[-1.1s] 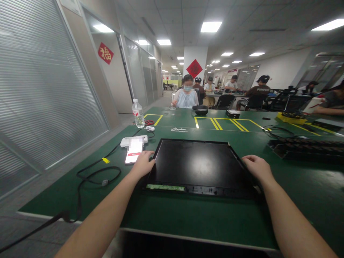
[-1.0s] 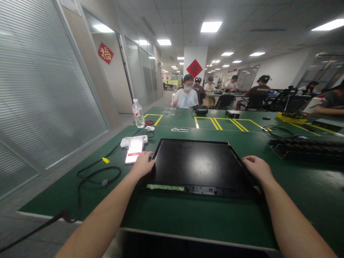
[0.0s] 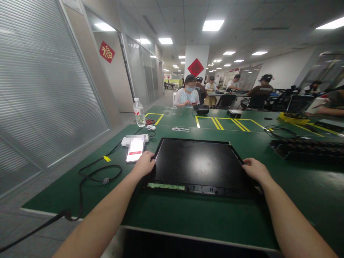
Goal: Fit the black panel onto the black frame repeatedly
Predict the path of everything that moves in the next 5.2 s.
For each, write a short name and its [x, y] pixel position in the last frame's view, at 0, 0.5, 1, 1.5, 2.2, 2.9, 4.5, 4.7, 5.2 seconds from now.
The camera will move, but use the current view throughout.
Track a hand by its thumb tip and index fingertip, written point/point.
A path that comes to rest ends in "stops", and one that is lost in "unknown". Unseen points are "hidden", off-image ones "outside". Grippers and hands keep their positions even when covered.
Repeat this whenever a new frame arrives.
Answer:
flat black panel: [198, 162] [198, 162] [198, 159] [197, 159] [197, 158] [198, 158] [201, 152] [203, 149] [219, 152]
left hand: [153, 159]/[156, 159] [152, 159]/[156, 158] [158, 154]/[156, 150] [157, 154]/[157, 149] [161, 153]/[155, 147] [161, 150]/[162, 145] [158, 150]/[159, 138] [155, 149]/[157, 138] [163, 153]/[164, 149]
right hand: [242, 165]/[241, 163] [243, 165]/[242, 163] [243, 165]/[242, 163] [243, 165]/[241, 163] [243, 165]/[241, 163] [242, 165]/[242, 163] [244, 153]/[244, 153] [251, 151]/[244, 147] unknown

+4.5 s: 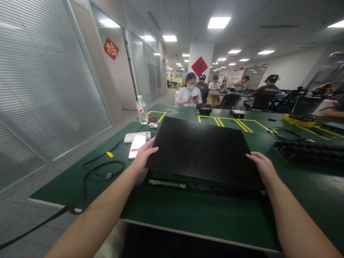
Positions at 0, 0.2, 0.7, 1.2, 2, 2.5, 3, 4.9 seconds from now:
flat black panel: [203, 151] [206, 148] [221, 152] [258, 142] [267, 149] [262, 148] [259, 148] [219, 148]
left hand: [161, 148]/[161, 136] [158, 147]/[160, 136] [165, 151]/[166, 147] [168, 155]/[167, 152] [168, 158]/[168, 154] [169, 159]/[168, 155] [170, 159]/[169, 155] [156, 144]/[156, 143]
right hand: [247, 154]/[247, 154] [255, 152]/[248, 148] unknown

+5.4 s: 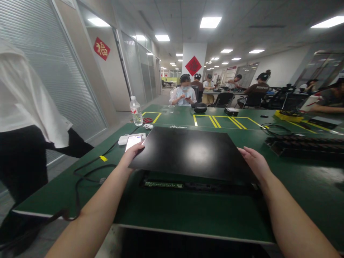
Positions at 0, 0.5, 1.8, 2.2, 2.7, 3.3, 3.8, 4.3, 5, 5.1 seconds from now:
flat black panel: [191, 153] [182, 153] [193, 157] stops
right hand: [238, 148]/[230, 148] [241, 150]/[237, 150] [244, 151]/[242, 152] [241, 153]/[239, 154] [238, 154]/[237, 157] [238, 155]/[237, 155] stops

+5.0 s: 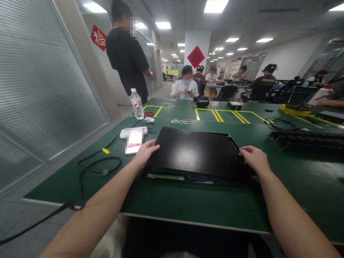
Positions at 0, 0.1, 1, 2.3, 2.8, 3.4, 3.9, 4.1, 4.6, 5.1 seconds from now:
left hand: [162, 146]/[161, 141] [163, 148]/[161, 142] [160, 149]/[159, 140] [158, 147]/[158, 140] [157, 148]/[153, 142] [158, 149]/[157, 143] [156, 149]/[156, 143] [156, 149]/[156, 142] [157, 149]/[155, 140] [159, 149]/[158, 138]

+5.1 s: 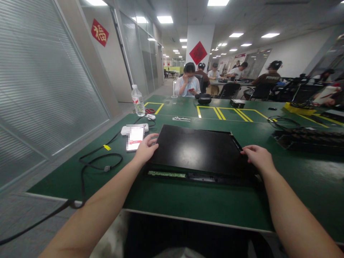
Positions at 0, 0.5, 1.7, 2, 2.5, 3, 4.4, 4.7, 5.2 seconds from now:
left hand: [160, 146]/[159, 136] [161, 149]/[160, 140] [159, 150]/[163, 146] [158, 149]/[163, 146] [157, 149]/[162, 146] [158, 149]/[158, 142] [156, 143]/[156, 136] [161, 143]/[156, 136] [162, 141]/[162, 138]

